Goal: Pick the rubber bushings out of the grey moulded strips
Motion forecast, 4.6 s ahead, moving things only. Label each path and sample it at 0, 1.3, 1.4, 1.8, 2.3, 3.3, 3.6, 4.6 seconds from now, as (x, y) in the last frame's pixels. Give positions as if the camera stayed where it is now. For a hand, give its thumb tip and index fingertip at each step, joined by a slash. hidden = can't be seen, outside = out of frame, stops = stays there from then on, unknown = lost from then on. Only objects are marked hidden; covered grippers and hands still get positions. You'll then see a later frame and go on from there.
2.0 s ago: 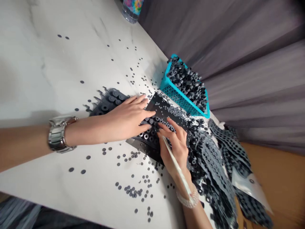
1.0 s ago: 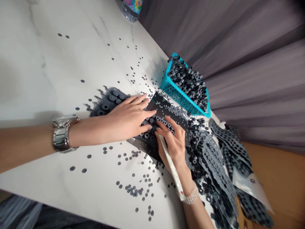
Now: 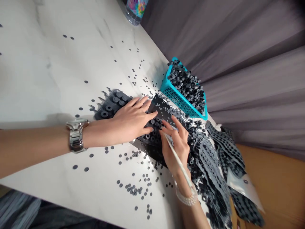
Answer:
long white tweezers: (178, 159) (193, 147) (192, 149) (175, 149) (169, 152) (175, 158) (170, 161) (178, 146)
left hand: (152, 127)/(156, 111) (155, 128)/(158, 111) (155, 126)/(158, 109) (150, 124)/(152, 110) (151, 125)/(153, 110) (152, 124)/(152, 105) (150, 124)/(151, 104) (144, 118)/(146, 97)
right hand: (164, 132)/(162, 131) (181, 126)/(180, 126) (177, 127)/(176, 127) (160, 126)/(158, 124) (157, 126)/(154, 125) (157, 131)/(155, 132) (155, 131)/(152, 131) (162, 123)/(159, 123)

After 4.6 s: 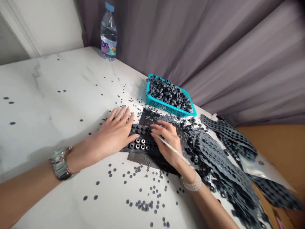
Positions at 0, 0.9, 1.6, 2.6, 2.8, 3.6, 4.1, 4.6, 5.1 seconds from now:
long white tweezers: (174, 150) (172, 133) (172, 154) (186, 155) (189, 166) (169, 172) (187, 155) (170, 159) (167, 158)
grey moulded strip with rows of bushings: (143, 138) (143, 138) (142, 143) (150, 141) (152, 142) (148, 141) stops
left hand: (138, 133)/(135, 115) (138, 135)/(141, 119) (136, 131)/(135, 129) (140, 132)/(142, 128) (148, 155)/(149, 149) (141, 158)/(149, 148) (146, 158)/(152, 145) (143, 164)/(149, 154) (143, 165)/(149, 152)
right hand: (155, 133)/(152, 134) (164, 121)/(159, 121) (167, 137)/(166, 138) (177, 136)/(176, 138) (168, 139)/(168, 140) (155, 144)/(150, 144) (168, 131)/(166, 132) (153, 138)/(149, 139) (155, 134)/(151, 134)

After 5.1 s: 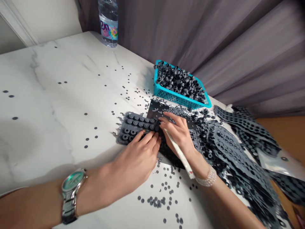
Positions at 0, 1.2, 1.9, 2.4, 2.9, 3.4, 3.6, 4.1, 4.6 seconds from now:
long white tweezers: (179, 153) (198, 141) (181, 152) (193, 145) (184, 158) (197, 141) (194, 157) (182, 165) (164, 126)
left hand: (153, 159)/(159, 146) (156, 159)/(162, 141) (156, 162)/(161, 145) (155, 162)/(162, 144) (157, 162)/(159, 149) (157, 162)/(163, 143) (158, 162)/(162, 144) (160, 161)/(162, 145) (163, 161)/(172, 148)
right hand: (165, 127)/(160, 128) (179, 120)/(175, 118) (160, 131)/(155, 131) (167, 123)/(165, 123) (161, 137)/(155, 137) (172, 121)/(168, 119) (165, 133)/(160, 134) (162, 135)/(154, 136) (176, 117)/(170, 117)

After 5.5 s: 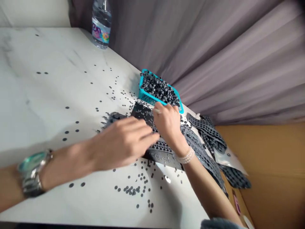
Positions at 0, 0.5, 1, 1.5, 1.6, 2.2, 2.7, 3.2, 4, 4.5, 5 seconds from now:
long white tweezers: (158, 111) (170, 136) (155, 146) (150, 151) (150, 151) (153, 153) (150, 150) (150, 143) (160, 131) (150, 149) (154, 134)
grey moulded strip with rows of bushings: (145, 135) (141, 135) (137, 134) (134, 133) stops
right hand: (157, 109)/(154, 112) (152, 118)/(153, 120) (138, 129)/(134, 128) (137, 130)/(131, 130) (137, 128)/(132, 128) (138, 134)/(133, 134) (142, 126)/(135, 126) (134, 127)/(130, 126) (145, 116)/(143, 115) (132, 133)/(128, 132) (141, 117)/(136, 116)

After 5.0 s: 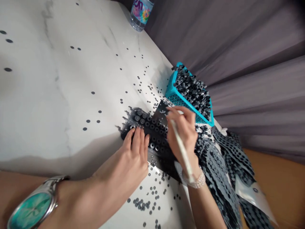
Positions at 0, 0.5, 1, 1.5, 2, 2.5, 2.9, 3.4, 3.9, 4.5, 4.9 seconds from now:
long white tweezers: (182, 148) (175, 149) (166, 154) (184, 144) (169, 160) (194, 138) (169, 146) (166, 146) (185, 130) (164, 153) (194, 127)
left hand: (140, 158)/(147, 136) (142, 158)/(146, 138) (143, 159)/(146, 139) (145, 159)/(149, 138) (146, 159)/(147, 137) (145, 160)/(150, 136) (146, 160)/(147, 138) (145, 160)/(146, 139) (146, 161)/(150, 137) (147, 160)/(147, 137) (144, 159)/(149, 137)
right hand: (168, 121)/(162, 118) (157, 124)/(153, 122) (149, 127)/(143, 124) (166, 118)/(163, 118) (149, 133)/(145, 131) (173, 113)/(170, 113) (148, 124)/(145, 123) (146, 124)/(141, 123) (164, 107)/(160, 107) (144, 130)/(137, 128) (173, 102)/(169, 101)

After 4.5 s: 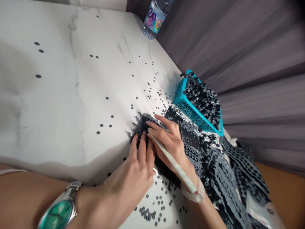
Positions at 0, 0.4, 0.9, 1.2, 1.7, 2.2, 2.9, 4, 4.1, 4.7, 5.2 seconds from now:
long white tweezers: (173, 163) (206, 137) (263, 187) (268, 197) (220, 162) (217, 160) (217, 156) (233, 174) (228, 172) (223, 168) (220, 164)
grey moulded strip with rows of bushings: (164, 144) (164, 144) (172, 147) (168, 145) (161, 141) (153, 133) (157, 136) stops
left hand: (153, 167)/(155, 143) (151, 166)/(156, 143) (142, 137)/(157, 133) unknown
right hand: (153, 136)/(146, 134) (184, 110)/(179, 109) (237, 153)/(229, 155) (235, 167)/(228, 170) (204, 153)/(200, 156) (200, 153)/(198, 157) (199, 150)/(198, 155) (216, 161)/(204, 161) (211, 160)/(201, 162) (204, 158)/(197, 164) (202, 157)/(197, 164)

